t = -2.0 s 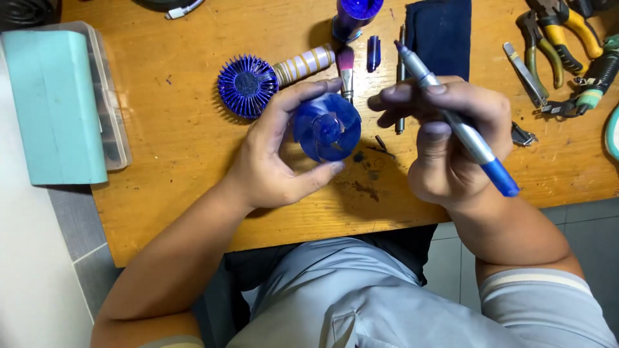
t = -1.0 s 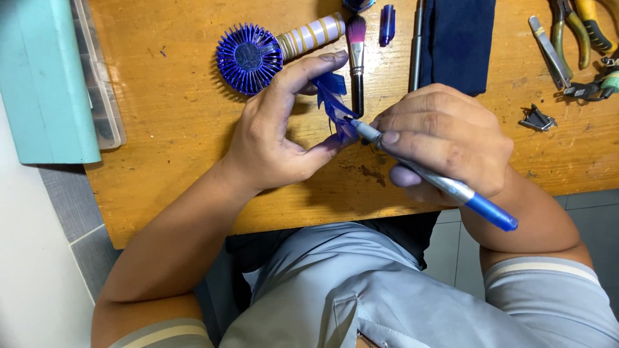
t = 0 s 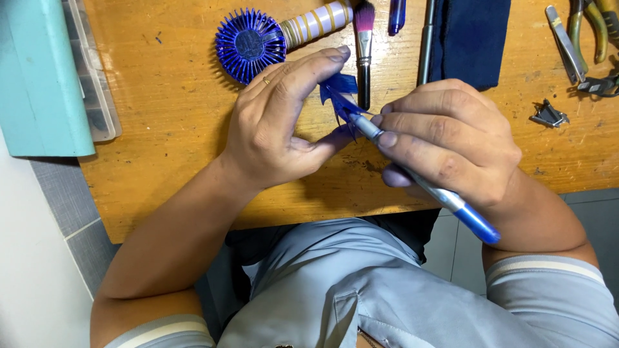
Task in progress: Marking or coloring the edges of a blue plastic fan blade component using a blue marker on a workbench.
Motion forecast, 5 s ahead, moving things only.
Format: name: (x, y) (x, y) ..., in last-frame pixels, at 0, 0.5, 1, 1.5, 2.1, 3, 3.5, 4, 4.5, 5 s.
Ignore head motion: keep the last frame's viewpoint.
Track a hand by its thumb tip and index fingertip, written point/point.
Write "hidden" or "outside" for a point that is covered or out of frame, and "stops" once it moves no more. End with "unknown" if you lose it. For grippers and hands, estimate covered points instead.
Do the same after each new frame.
silver and blue marker: (423, 178) (430, 177) (423, 178) (421, 177) (432, 178) (440, 180) stops
left hand: (362, 115)/(332, 61) (354, 126)/(329, 58) (360, 128)/(327, 55) (358, 126)/(320, 56) (361, 126)/(321, 56) (370, 132)/(329, 63) (367, 124)/(331, 61) (362, 114)/(333, 57) (370, 124)/(330, 56) (368, 126)/(328, 53)
right hand: (386, 177)/(383, 140) (390, 173)/(390, 137) (390, 180)/(391, 143) (383, 171)/(389, 139) (397, 177)/(403, 141) (396, 180)/(391, 143) (396, 176)/(388, 140) (399, 176)/(392, 137) stops

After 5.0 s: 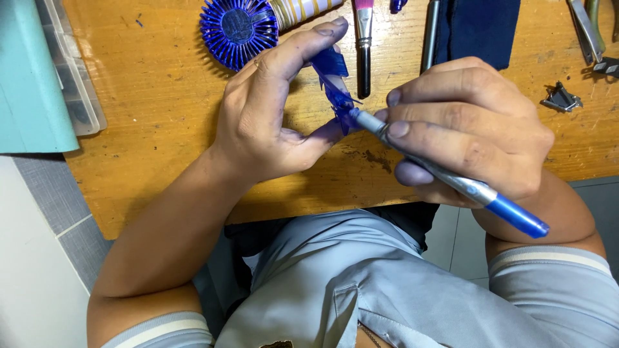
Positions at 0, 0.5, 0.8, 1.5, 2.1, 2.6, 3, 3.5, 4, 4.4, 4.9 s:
blue plastic fan blade: (336, 90) (335, 89) (335, 91) (338, 92) (336, 86) (336, 87) (336, 93) (327, 80) (330, 85) stops
silver and blue marker: (449, 173) (454, 175) (460, 173) (450, 174) (437, 176) (448, 180) (469, 173) (431, 176) (427, 173) (437, 173) (439, 175)
left hand: (368, 115)/(324, 34) (368, 120)/(324, 34) (369, 119)/(322, 32) (364, 114)/(327, 38) (362, 115)/(320, 36) (368, 118)/(321, 36) (369, 133)/(324, 43) (360, 129)/(320, 33) (361, 129)/(317, 37) (363, 144)/(318, 37) (361, 149)/(318, 37)
right hand: (402, 167)/(391, 130) (404, 172)/(394, 133) (408, 170)/(401, 129) (401, 173)/(395, 131) (397, 171)/(397, 129) (400, 179)/(401, 134) (418, 162)/(404, 131) (391, 176)/(395, 139) (386, 173)/(381, 135) (396, 173)/(390, 133) (394, 175)/(388, 135)

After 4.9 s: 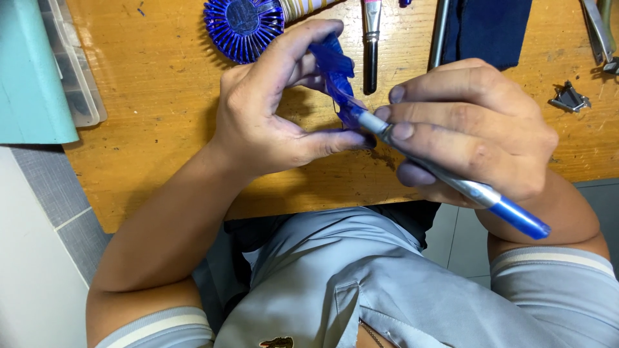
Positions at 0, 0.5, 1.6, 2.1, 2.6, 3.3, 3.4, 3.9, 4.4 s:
silver and blue marker: (450, 174) (449, 176) (434, 172) (421, 166) (429, 172) (444, 179) (443, 183) (460, 181) (453, 181)
left hand: (367, 145)/(327, 28) (365, 148)/(331, 32) (369, 138)/(331, 34) (372, 135)/(329, 33) (365, 142)/(326, 23) (365, 151)/(332, 31) (362, 154)/(334, 32) (362, 162)/(339, 31) (363, 156)/(339, 33)
right hand: (403, 173)/(398, 132) (403, 173)/(398, 132) (392, 166)/(394, 128) (385, 161)/(385, 124) (389, 167)/(392, 130) (400, 176)/(404, 136) (397, 181)/(398, 138) (406, 180)/(402, 137) (401, 176)/(401, 135)

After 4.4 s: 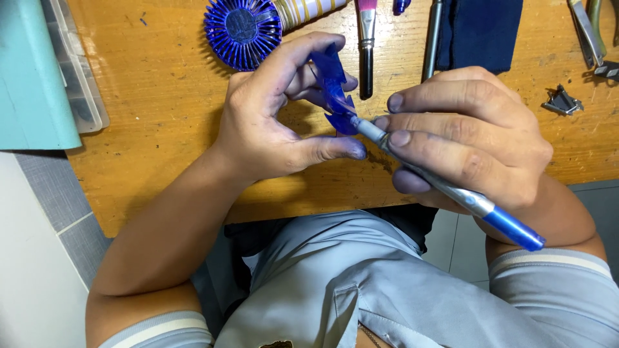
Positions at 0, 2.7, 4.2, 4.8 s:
blue plastic fan blade: (334, 91) (310, 24) (342, 53) (351, 59)
silver and blue marker: (446, 183) hidden (464, 147) (443, 142)
left hand: (360, 160)/(335, 42) (339, 79)/outside (353, 109)/(336, 14) (358, 115)/(347, 12)

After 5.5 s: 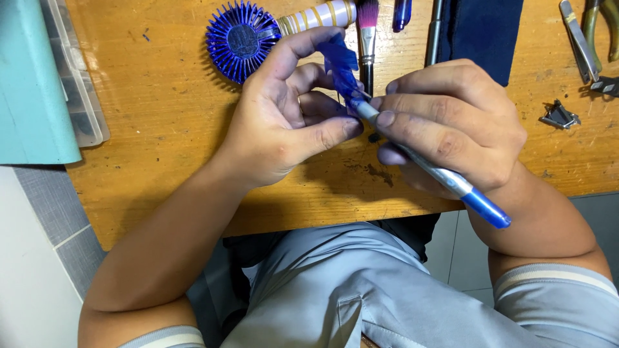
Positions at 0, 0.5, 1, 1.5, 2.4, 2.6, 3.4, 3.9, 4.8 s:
silver and blue marker: (430, 163) (424, 163) (417, 163) (423, 167) (444, 171) (444, 175) (440, 175) (443, 175) (432, 176)
left hand: (354, 128)/(333, 33) (352, 123)/(333, 33) (351, 119)/(327, 33) (350, 122)/(327, 34) (345, 123)/(344, 38) (344, 123)/(344, 35) (345, 126)/(347, 43) (346, 126)/(346, 48) (347, 125)/(345, 48)
right hand: (382, 152)/(380, 121) (376, 146)/(380, 119) (375, 149)/(378, 122) (376, 152)/(382, 122) (393, 153)/(391, 126) stops

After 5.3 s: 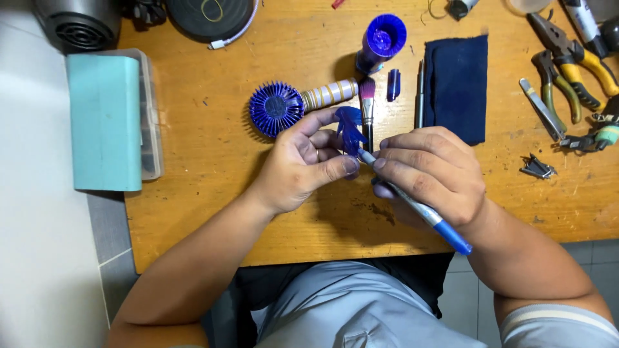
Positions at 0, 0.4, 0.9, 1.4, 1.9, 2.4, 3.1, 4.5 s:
blue plastic fan blade: (350, 130) (352, 131) (352, 132) (353, 133) (349, 129) (358, 154) (351, 144) (339, 135)
silver and blue marker: (414, 201) (419, 198) (422, 198) (423, 197) (429, 196) (405, 171) (444, 206) (406, 203)
left hand: (352, 166)/(349, 113) (353, 168)/(352, 114) (354, 169)/(351, 109) (353, 168)/(352, 110) (343, 152)/(352, 118) (354, 172)/(357, 108) (363, 187)/(353, 110) (361, 176)/(339, 107)
right hand: (374, 187)/(378, 168) (381, 185)/(380, 165) (382, 186)/(380, 166) (382, 187)/(383, 166) (392, 185)/(394, 166) (367, 187)/(401, 165) (407, 198)/(408, 173) (373, 186)/(376, 170)

